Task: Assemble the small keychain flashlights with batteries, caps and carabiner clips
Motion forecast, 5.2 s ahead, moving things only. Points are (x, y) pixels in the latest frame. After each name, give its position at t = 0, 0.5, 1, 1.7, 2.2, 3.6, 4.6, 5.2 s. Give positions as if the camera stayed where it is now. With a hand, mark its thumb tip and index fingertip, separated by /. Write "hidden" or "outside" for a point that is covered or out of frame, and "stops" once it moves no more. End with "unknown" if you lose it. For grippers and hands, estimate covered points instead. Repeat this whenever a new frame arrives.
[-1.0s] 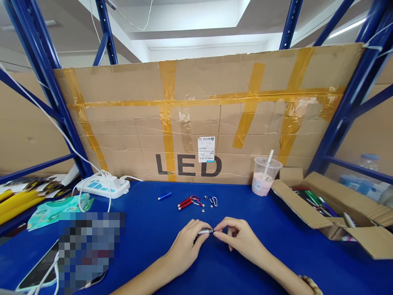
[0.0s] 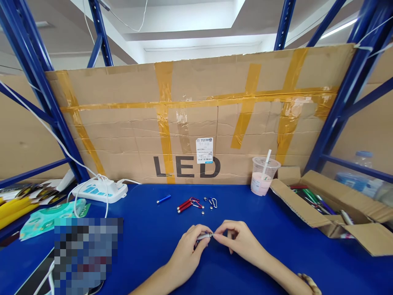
right hand: (212, 235)/(214, 239) (213, 238)/(215, 245) (214, 234)/(218, 242) (214, 236)/(217, 241) (213, 238)/(215, 239) (218, 227)/(219, 231) (219, 226)/(218, 230) (216, 231)/(217, 237)

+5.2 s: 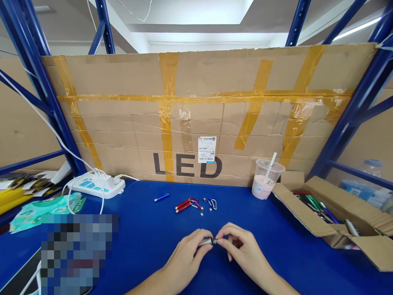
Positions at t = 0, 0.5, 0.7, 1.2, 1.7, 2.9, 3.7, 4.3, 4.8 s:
silver flashlight body: (206, 242) (211, 249) (213, 255) (213, 254) (209, 248) (208, 254) (209, 256) (210, 254) (210, 258)
small flashlight end cap with ring: (214, 242) (217, 249) (218, 255) (217, 254) (215, 249) (216, 254) (216, 256) (216, 254) (217, 258)
left hand: (210, 243)/(215, 243) (212, 250)/(216, 254) (214, 255)/(217, 261) (208, 254)/(216, 249) (209, 248)/(219, 249) (208, 254)/(213, 259) (210, 257)/(213, 260) (211, 255)/(216, 256) (212, 261)/(214, 261)
right hand: (216, 235)/(217, 241) (214, 246)/(218, 250) (216, 252)/(220, 255) (210, 256)/(218, 260) (214, 244)/(220, 258) (217, 250)/(215, 255) (222, 251)/(219, 257) (219, 254)/(219, 259) (217, 256)/(219, 261)

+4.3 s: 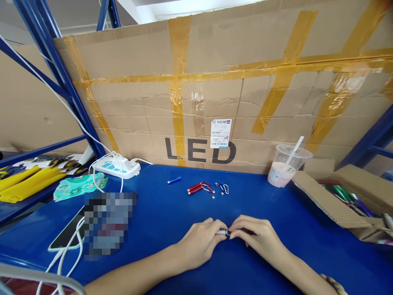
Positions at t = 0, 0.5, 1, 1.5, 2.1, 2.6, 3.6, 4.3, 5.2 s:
silver flashlight body: (221, 232) (221, 236) (222, 233) (221, 230) (224, 237) (224, 234) (220, 233) (224, 236) (218, 225)
small flashlight end cap with ring: (228, 233) (228, 237) (227, 235) (226, 231) (230, 238) (227, 234) (226, 233) (227, 234) (223, 225)
left hand: (223, 234)/(227, 235) (223, 238)/(224, 239) (223, 237)/(223, 235) (223, 234)/(225, 233) (225, 237)/(227, 244) (224, 235)/(226, 235) (223, 234)/(225, 239) (224, 241)/(227, 236) (218, 225)/(222, 230)
right hand: (231, 233)/(230, 237) (228, 234)/(230, 240) (228, 234)/(229, 236) (227, 231)/(230, 233) (232, 234)/(232, 243) (227, 231)/(232, 249) (226, 231)/(232, 248) (224, 232)/(232, 249) (225, 227)/(223, 223)

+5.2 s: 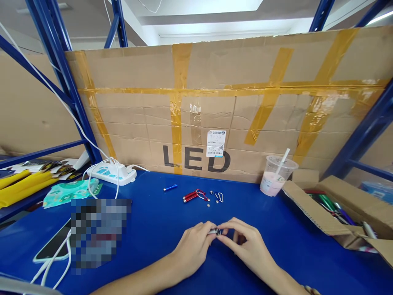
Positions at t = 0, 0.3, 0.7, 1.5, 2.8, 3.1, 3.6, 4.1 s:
silver flashlight body: (212, 232) (213, 231) (214, 232) (214, 231) (217, 234) (216, 236) stops
small flashlight end cap with ring: (218, 232) (219, 232) (219, 232) (219, 231) (222, 234) (221, 237) stops
left hand: (213, 232)/(217, 237) (212, 232)/(217, 237) (212, 233)/(217, 239) (214, 232)/(219, 236) (215, 234)/(219, 234) (215, 237)/(220, 243) (217, 242)/(221, 247) (214, 239)/(218, 239)
right hand: (219, 234)/(217, 230) (220, 234)/(219, 231) (221, 235)/(219, 232) (222, 233)/(220, 231) (223, 234)/(222, 233) (222, 236)/(222, 237) (222, 239)/(224, 245) (219, 236)/(223, 240)

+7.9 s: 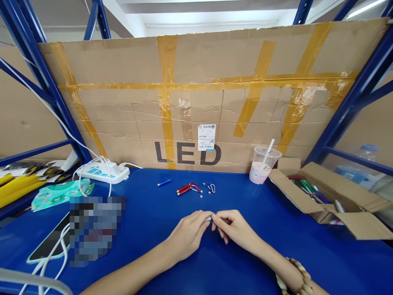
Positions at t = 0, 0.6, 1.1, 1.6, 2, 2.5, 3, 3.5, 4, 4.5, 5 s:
silver flashlight body: (208, 219) (186, 199) (188, 200) (190, 205) (188, 203) (190, 206) (194, 211) (195, 212) (198, 207) (201, 212) (195, 206)
small flashlight end cap with ring: (212, 218) (189, 194) (192, 194) (195, 199) (190, 196) (192, 199) (197, 206) (198, 207) (201, 204) (205, 208) (201, 201)
silver carabiner clip: (213, 188) (213, 188) (213, 188) (212, 188) (214, 202) (205, 207) (204, 214) (205, 213) (209, 204) (206, 205) (205, 201)
blue carabiner clip: (209, 188) (209, 188) (209, 188) (209, 188) (210, 200) (209, 203) stops
left hand: (207, 221)/(215, 220) (192, 194)/(195, 198) (193, 195)/(196, 199) (197, 202)/(198, 204) (194, 202)/(194, 205) (201, 203)/(195, 209) (202, 207)/(197, 215) (203, 209)/(198, 217) (201, 207)/(203, 213) (206, 211)/(206, 223) (200, 204)/(204, 206)
right hand: (209, 219)/(214, 231) (214, 210)/(217, 222) (219, 212)/(215, 204) (210, 200)/(211, 189) (222, 205)/(218, 205) (209, 207)/(207, 205) (206, 219)/(202, 217) (207, 215)/(204, 217) (213, 207)/(208, 203) (210, 210)/(205, 204) (212, 206)/(205, 197)

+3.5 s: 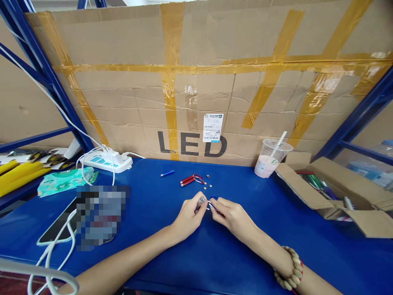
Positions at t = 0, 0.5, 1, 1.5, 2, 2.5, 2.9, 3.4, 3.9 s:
silver flashlight body: (199, 204) (202, 199) (205, 204) (199, 197) (199, 196) (193, 195) (191, 191) (189, 184) (187, 185)
small flashlight end cap with ring: (202, 199) (205, 196) (209, 200) (205, 193) (204, 196) (197, 194) (195, 188) (193, 182) (194, 182)
silver carabiner clip: (211, 206) (214, 197) (212, 198) (211, 194) (210, 199) (203, 198) (200, 192) (198, 184) (198, 184)
left hand: (208, 201)/(203, 209) (207, 199)/(207, 205) (211, 203)/(211, 215) (205, 197)/(209, 198) (196, 198)/(199, 199) (189, 196)/(195, 200) (186, 195)/(194, 194) (184, 197)/(195, 184) (174, 179)/(174, 170)
right hand: (212, 207)/(209, 208) (219, 199)/(213, 195) (216, 202)/(210, 196) (217, 199)/(210, 190) (215, 200)/(209, 197) (214, 203)/(209, 204) stops

